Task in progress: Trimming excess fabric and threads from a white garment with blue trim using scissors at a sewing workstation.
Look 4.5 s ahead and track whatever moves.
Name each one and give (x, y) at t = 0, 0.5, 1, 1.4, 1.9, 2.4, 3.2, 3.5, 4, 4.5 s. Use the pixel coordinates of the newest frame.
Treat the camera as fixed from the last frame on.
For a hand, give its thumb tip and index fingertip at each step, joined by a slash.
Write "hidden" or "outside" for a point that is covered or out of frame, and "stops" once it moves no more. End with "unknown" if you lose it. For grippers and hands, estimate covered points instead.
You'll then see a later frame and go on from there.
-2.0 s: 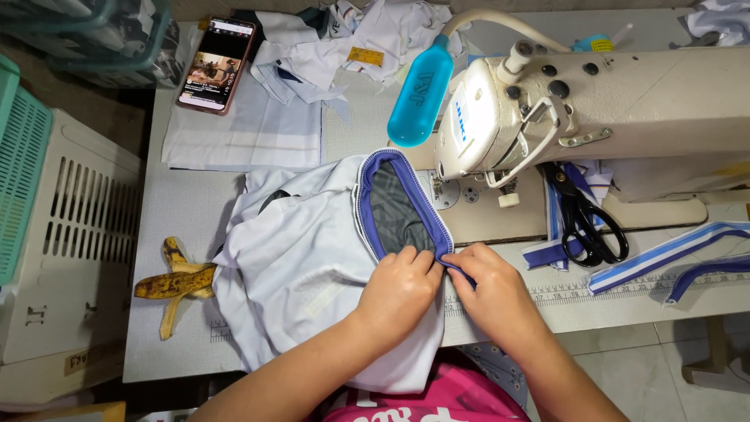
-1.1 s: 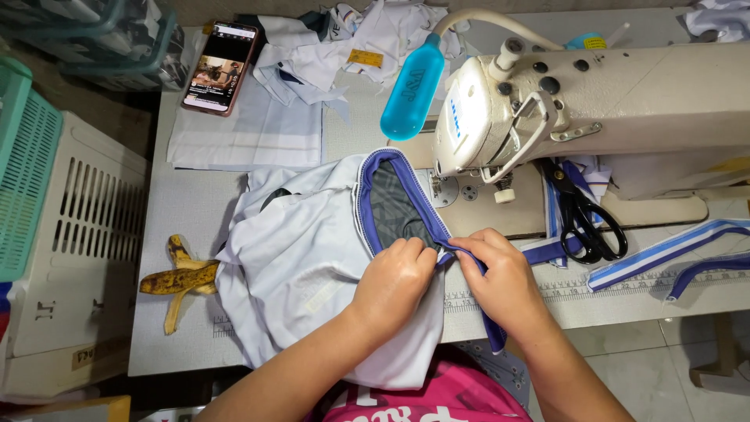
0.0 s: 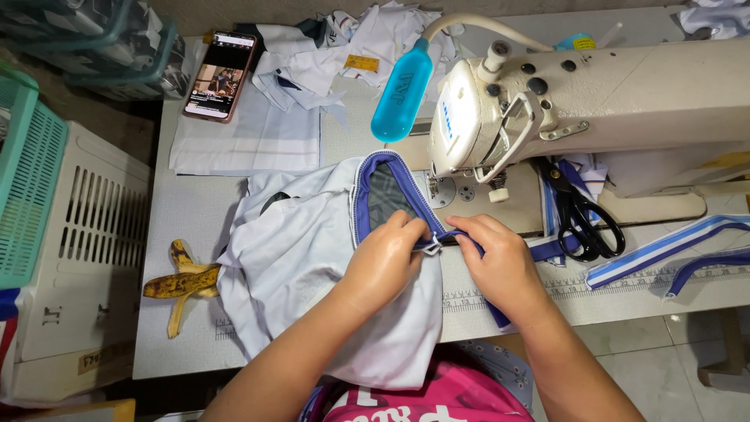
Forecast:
left hand: (418, 255)/(424, 236) (425, 257)/(427, 249) (436, 270)/(427, 236) (426, 266)/(433, 241) (433, 268)/(425, 246) (425, 265)/(427, 261) (416, 255)/(410, 247) (416, 243)/(408, 252) (412, 238)/(398, 251) (392, 279)/(382, 275)
right hand: (459, 234)/(446, 221) (464, 231)/(451, 222) (464, 234)/(451, 228) (460, 238)/(446, 230) (458, 248)/(446, 236) (458, 260)/(449, 254) (456, 243)/(452, 243) (419, 310)/(434, 285) (430, 303)/(432, 296) (423, 280)/(418, 254)

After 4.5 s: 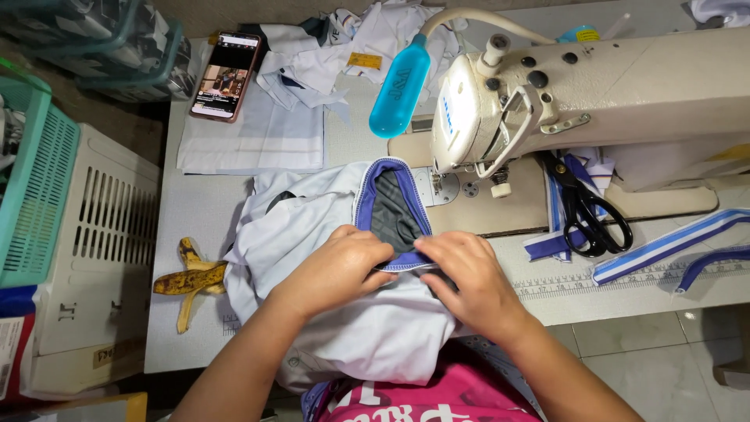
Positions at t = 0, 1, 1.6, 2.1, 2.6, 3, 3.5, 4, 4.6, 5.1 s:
left hand: (393, 276)/(383, 272) (374, 230)/(377, 220) (401, 221)/(411, 202) (423, 262)/(431, 239) (431, 265)/(445, 250) (435, 232)/(432, 219) (426, 205)/(419, 166) (431, 234)/(427, 205) (441, 249)/(435, 235) (439, 264)/(444, 238)
right hand: (423, 277)/(418, 252) (458, 252)/(446, 246) (468, 250)/(473, 245) (466, 257)/(474, 245) (473, 231)/(464, 223) (468, 241)/(463, 222) (461, 234)/(452, 220) (462, 228)/(453, 212) (466, 225)/(460, 207) (464, 230)/(455, 219)

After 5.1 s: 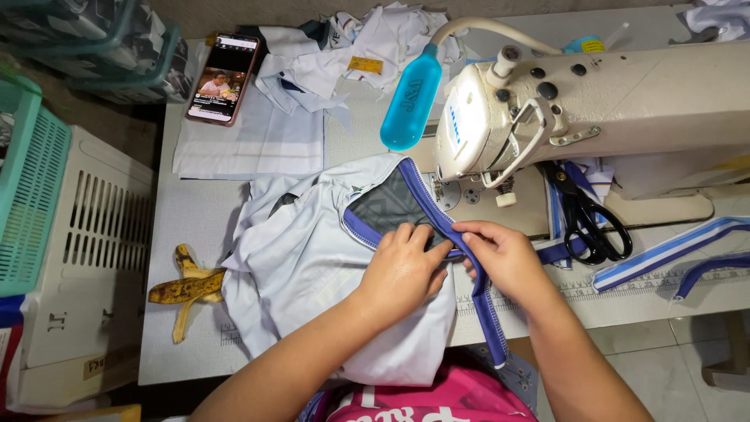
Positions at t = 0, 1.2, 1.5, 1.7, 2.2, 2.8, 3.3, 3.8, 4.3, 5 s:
white garment with blue trim: (340, 272) (339, 272) (340, 268) (341, 266) (342, 261) (347, 254) (344, 253) (342, 252) stops
left hand: (442, 272)/(446, 245) (424, 256)/(418, 244) (433, 212)/(420, 179) (429, 209)/(419, 170) (428, 193)/(425, 154) (427, 187)/(426, 144) (428, 180)/(429, 140) (430, 178)/(427, 138) (436, 239)/(432, 212) (432, 248)/(443, 222)
right hand: (466, 237)/(456, 225) (470, 245)/(445, 232) (465, 246)/(445, 229) (463, 247)/(445, 230) (463, 239)/(448, 219) (461, 232)/(445, 212) (465, 234)/(453, 212) (474, 243)/(466, 228) (477, 227)/(469, 211) (476, 209)/(473, 202)

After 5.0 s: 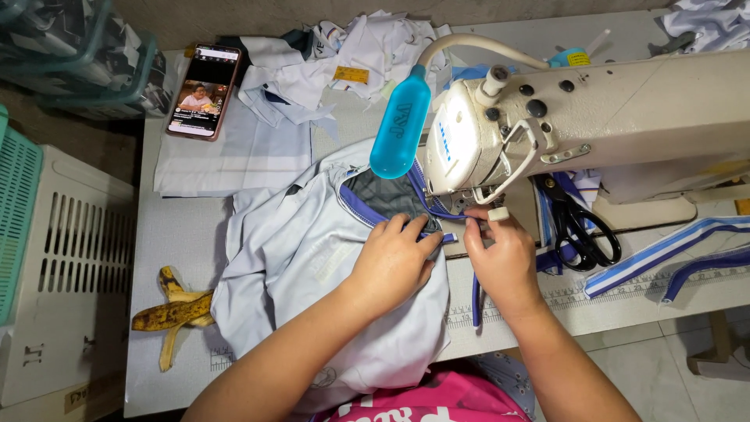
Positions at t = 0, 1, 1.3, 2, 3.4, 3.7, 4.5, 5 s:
left hand: (428, 263)/(438, 236) (428, 266)/(437, 237) (420, 243)/(425, 237) (409, 246)/(410, 233) (418, 232)/(413, 187) (419, 234)/(415, 188) (417, 219)/(413, 173) (420, 242)/(427, 224)
right hand: (472, 223)/(468, 215) (460, 253)/(453, 239) (449, 250)/(441, 240) (447, 247)/(441, 237) (455, 257)/(441, 256) (454, 259)/(442, 257) (456, 240)/(442, 240) (471, 229)/(459, 221)

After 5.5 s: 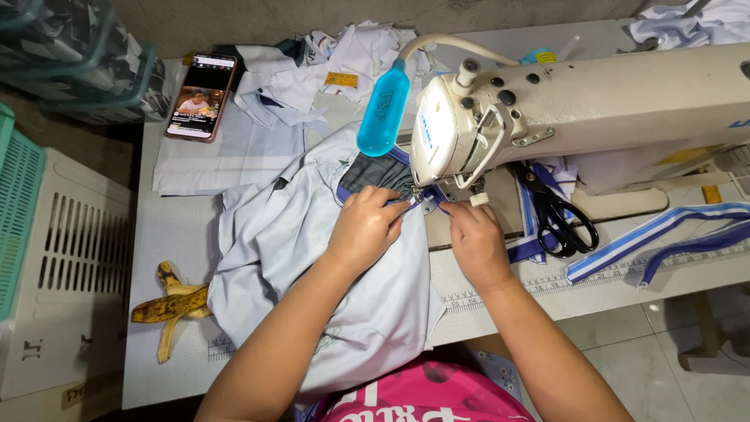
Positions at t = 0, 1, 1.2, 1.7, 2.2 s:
left hand: (398, 221)/(405, 209) (394, 220)/(392, 187) (394, 223)/(394, 182) (388, 225)/(400, 187) (389, 222)/(402, 183)
right hand: (454, 212)/(442, 205) (453, 193)/(450, 187) (441, 191)/(447, 181) (488, 237)/(480, 225) (673, 243)/(650, 229)

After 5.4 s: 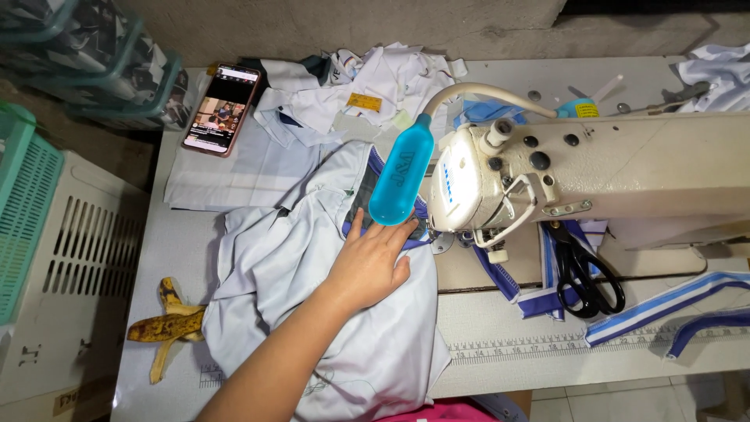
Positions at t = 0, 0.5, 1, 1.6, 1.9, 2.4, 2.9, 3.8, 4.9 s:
white garment with blue trim: (328, 277) (304, 291) (301, 300) (292, 307) (287, 308) (289, 311) (289, 309) (296, 315) (289, 352)
black-handled scissors: (577, 265) (577, 265) (577, 265) (605, 332) (474, 385) (444, 354) (443, 350) (594, 292) (589, 311)
left hand: (403, 259)/(415, 223) (356, 269)/(378, 233) (370, 267)/(389, 243) (369, 277)/(372, 271) (368, 273)/(370, 273) (366, 272)/(367, 274) (363, 270)/(364, 271) (361, 232)/(364, 227) (307, 275)/(310, 261)
right hand: (691, 291)/(686, 278) (688, 259)/(685, 244) (633, 307)/(635, 293) (645, 385)/(626, 362) outside (473, 395)/(464, 402) (472, 373)/(462, 398) (589, 332)/(617, 330) (350, 277)/(356, 268)

